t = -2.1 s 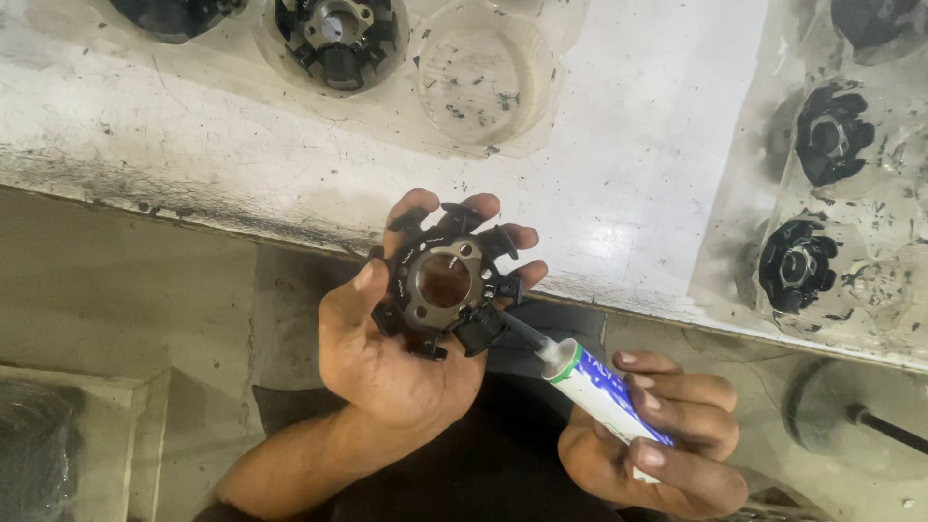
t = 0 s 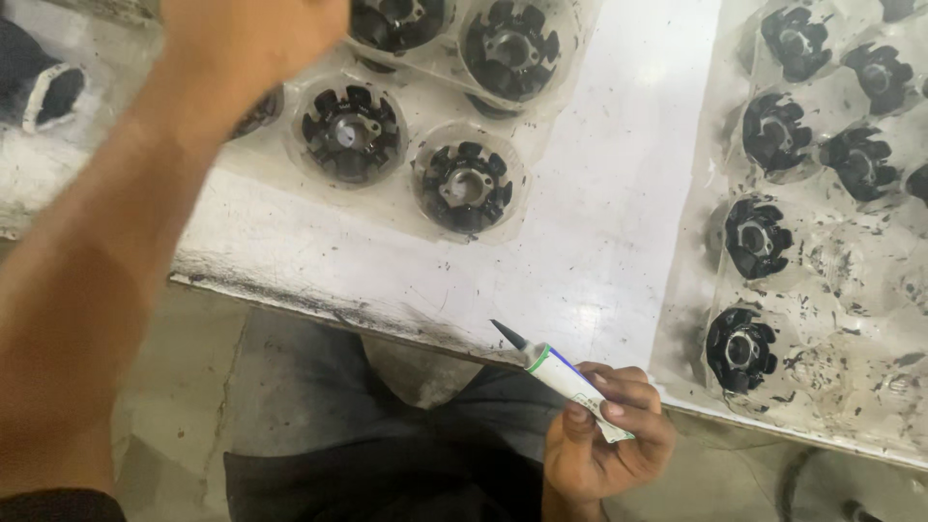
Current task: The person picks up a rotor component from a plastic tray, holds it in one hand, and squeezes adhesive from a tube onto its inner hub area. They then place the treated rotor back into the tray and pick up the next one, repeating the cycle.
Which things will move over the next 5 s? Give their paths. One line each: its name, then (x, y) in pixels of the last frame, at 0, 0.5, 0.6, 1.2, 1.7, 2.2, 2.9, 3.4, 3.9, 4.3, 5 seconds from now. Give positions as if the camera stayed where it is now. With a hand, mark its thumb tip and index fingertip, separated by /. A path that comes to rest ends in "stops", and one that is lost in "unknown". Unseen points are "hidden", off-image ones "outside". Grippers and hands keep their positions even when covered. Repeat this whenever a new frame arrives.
white and blue adhesive tube: (568, 381) (563, 375) (566, 380) (575, 385) (515, 450) (500, 453) (507, 450) (524, 449) (522, 444) (514, 448) (538, 427)
black rotor with metal hub: hidden hidden hidden (306, 270) (370, 357) (334, 384) (348, 352) (380, 348) (390, 345) (391, 349) hidden
right hand: (577, 396)/(612, 405) (570, 388)/(601, 397) (573, 394)/(606, 401) (583, 412)/(619, 417) (519, 462)/(565, 484) (503, 457)/(537, 496) (508, 447)/(545, 489) (525, 453)/(574, 486) (532, 451)/(570, 488) (515, 454)/(560, 491) (540, 439)/(586, 459)

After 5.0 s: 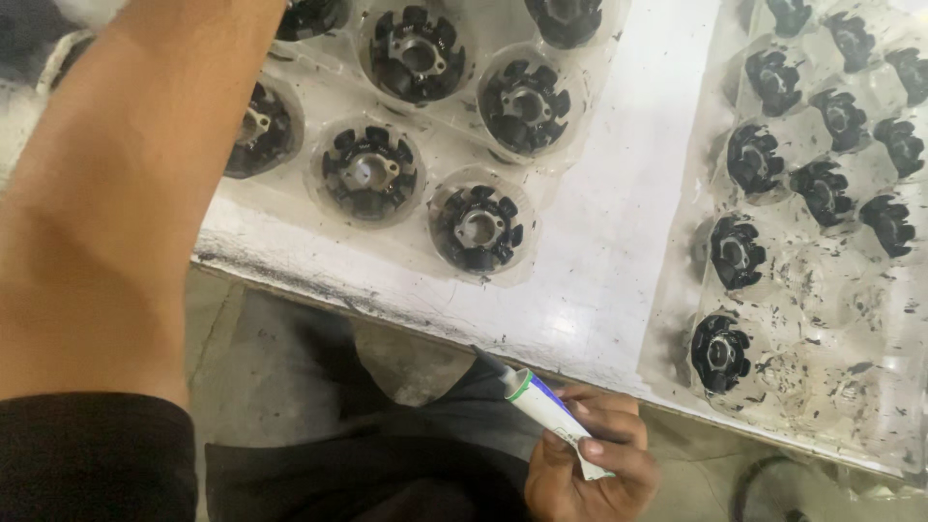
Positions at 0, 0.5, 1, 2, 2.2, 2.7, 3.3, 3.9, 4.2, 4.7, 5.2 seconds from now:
white and blue adhesive tube: (551, 412) (558, 386) (541, 432) (663, 351) (654, 366) (635, 399) (598, 399) (529, 414) (517, 420) stops
black rotor with metal hub: hidden hidden hidden (408, 58) (407, 65) (403, 75) (406, 111) (367, 318) (374, 327) (387, 320) (387, 314)
black rotor with metal hub: (566, 12) (566, 12) (561, 9) (533, 115) (531, 117) (522, 119) stops
black rotor with metal hub: (525, 104) (525, 104) (520, 104) (505, 232) (498, 232) (488, 233) stops
black rotor with metal hub: (416, 57) (416, 57) (414, 48) (374, 191) (368, 192) (359, 192) stops
black rotor with metal hub: (307, 12) outside outside (225, 136) (218, 133) (210, 130) stops
clear plastic rotor tray: (450, 36) (450, 36) (446, 11) (400, 83) (398, 84) (367, 119) stops
right hand: (553, 423)/(596, 442) (563, 400)/(597, 410) (542, 447)/(579, 458) (670, 374)/(695, 372) (667, 391)/(696, 394) (648, 422)/(675, 424) (603, 426)/(632, 425) (533, 411)/(578, 447) (520, 420)/(560, 466) (523, 437)/(542, 459) (521, 424)/(546, 457)

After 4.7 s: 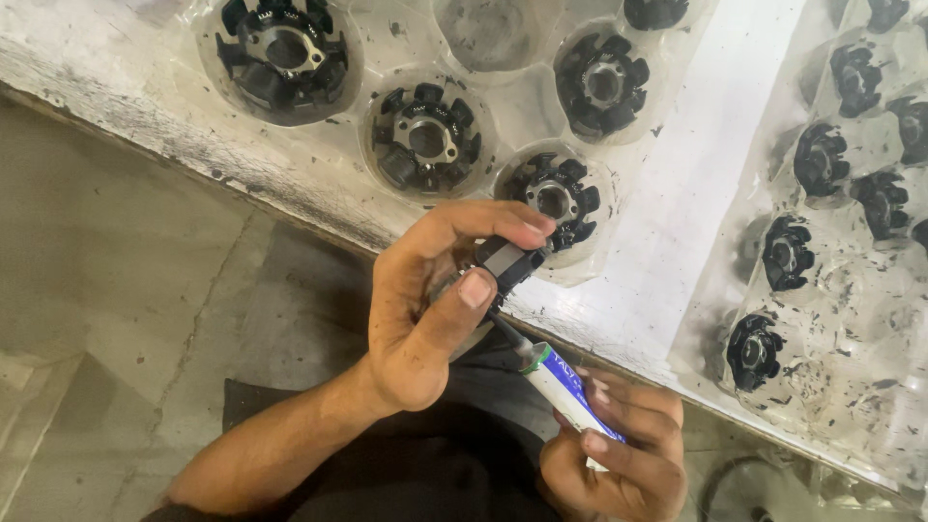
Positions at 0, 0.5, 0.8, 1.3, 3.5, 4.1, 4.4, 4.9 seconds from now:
white and blue adhesive tube: (567, 391) (567, 392) (594, 397) (592, 403) (653, 385) (608, 406) (583, 420) (573, 413)
black rotor with metal hub: (490, 273) (487, 267) (474, 281) (481, 290) (491, 21) stops
black rotor with metal hub: hidden hidden hidden hidden hidden (487, 276) (492, 325) (499, 314)
left hand: (480, 280)/(516, 247) (464, 269)/(502, 239) (420, 256)/(477, 213) (425, 256)/(489, 221) outside (427, 268)/(506, 179) (458, 338)/(527, 278) (474, 316)/(532, 273)
right hand: (570, 409)/(599, 432) (572, 396)/(604, 430) (608, 405)/(648, 448) (597, 396)/(641, 449) (659, 400)/(694, 420) (608, 410)/(654, 441) (587, 422)/(631, 461) (562, 404)/(604, 444)

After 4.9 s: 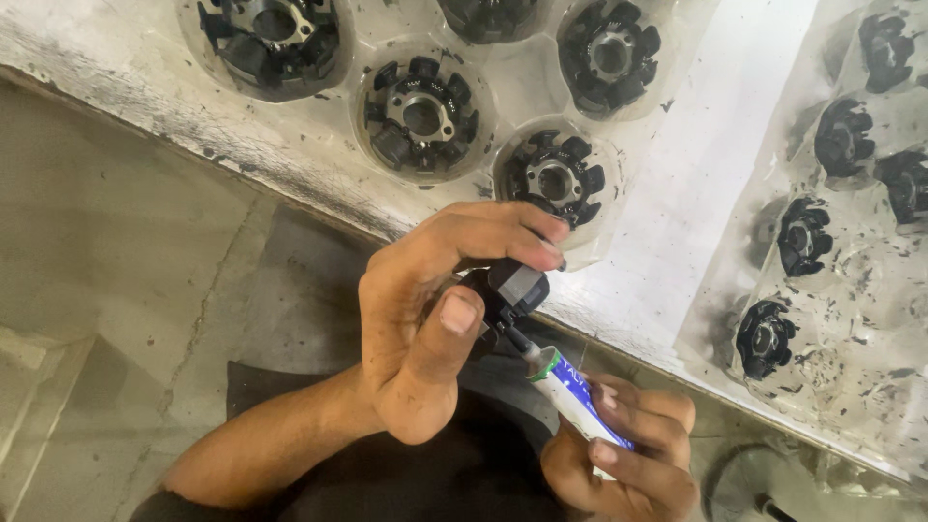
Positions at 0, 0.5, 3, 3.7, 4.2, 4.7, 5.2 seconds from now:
white and blue adhesive tube: (574, 400) (579, 400) (637, 378) (626, 383) (661, 385) (592, 391) (585, 407)
black rotor with metal hub: (493, 297) (502, 277) hidden hidden hidden hidden hidden
black rotor with metal hub: hidden hidden hidden hidden (596, 41) (510, 287) (515, 313)
left hand: (465, 299)/(530, 254) (453, 272)/(518, 252) unknown
right hand: (564, 391)/(605, 432) (581, 384)/(588, 432) (637, 386)/(676, 415) (628, 388)/(669, 417) (659, 398)/(689, 423) (594, 399)/(636, 426) (576, 410)/(630, 452)

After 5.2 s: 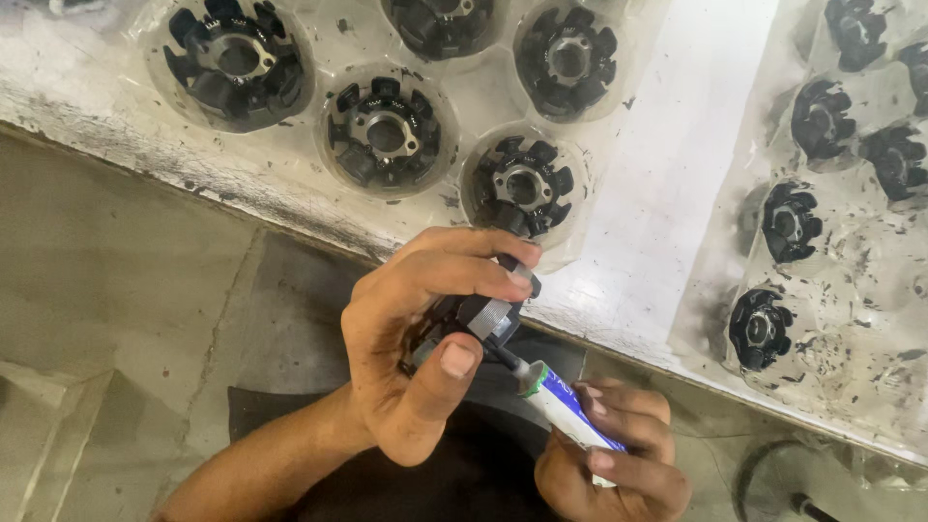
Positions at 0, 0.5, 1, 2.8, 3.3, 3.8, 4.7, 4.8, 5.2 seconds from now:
white and blue adhesive tube: (564, 407) (559, 405) (564, 409) (640, 424) (633, 403) (654, 424) (585, 421) (588, 421) (529, 424)
black rotor with metal hub: (471, 316) (471, 297) (469, 294) hidden hidden hidden hidden hidden hidden
black rotor with metal hub: hidden hidden hidden hidden hidden hidden (404, 270) (392, 289) (408, 328)
left hand: (472, 339)/(508, 282) (459, 308)/(501, 265) (436, 291)/(476, 258) unknown
right hand: (556, 411)/(609, 450) (551, 406)/(593, 443) (561, 407)/(601, 445) (639, 433)/(686, 464) (635, 417)/(680, 440) (662, 438)/(698, 464) (575, 431)/(628, 461) (567, 431)/(626, 461) (526, 425)/(576, 463)

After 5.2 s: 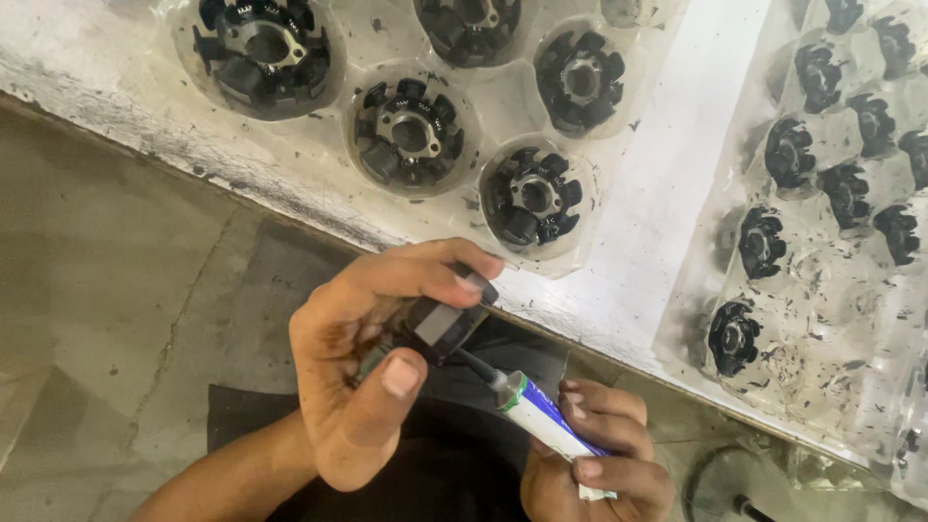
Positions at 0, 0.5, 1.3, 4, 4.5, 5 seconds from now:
white and blue adhesive tube: (547, 421) (535, 422) (539, 423) (641, 404) (673, 394) (578, 412)
black rotor with metal hub: (428, 326) (436, 327) (449, 304) hidden hidden hidden
black rotor with metal hub: (581, 80) (581, 80) (581, 80) hidden (459, 216) (419, 301)
left hand: (408, 352)/(453, 279) (438, 342)/(476, 285) (428, 315)/(465, 276) unknown
right hand: (542, 421)/(593, 457) (519, 425)/(571, 460) (529, 417)/(575, 458) (642, 415)/(683, 436) (667, 407)/(699, 429) (566, 414)/(618, 443)

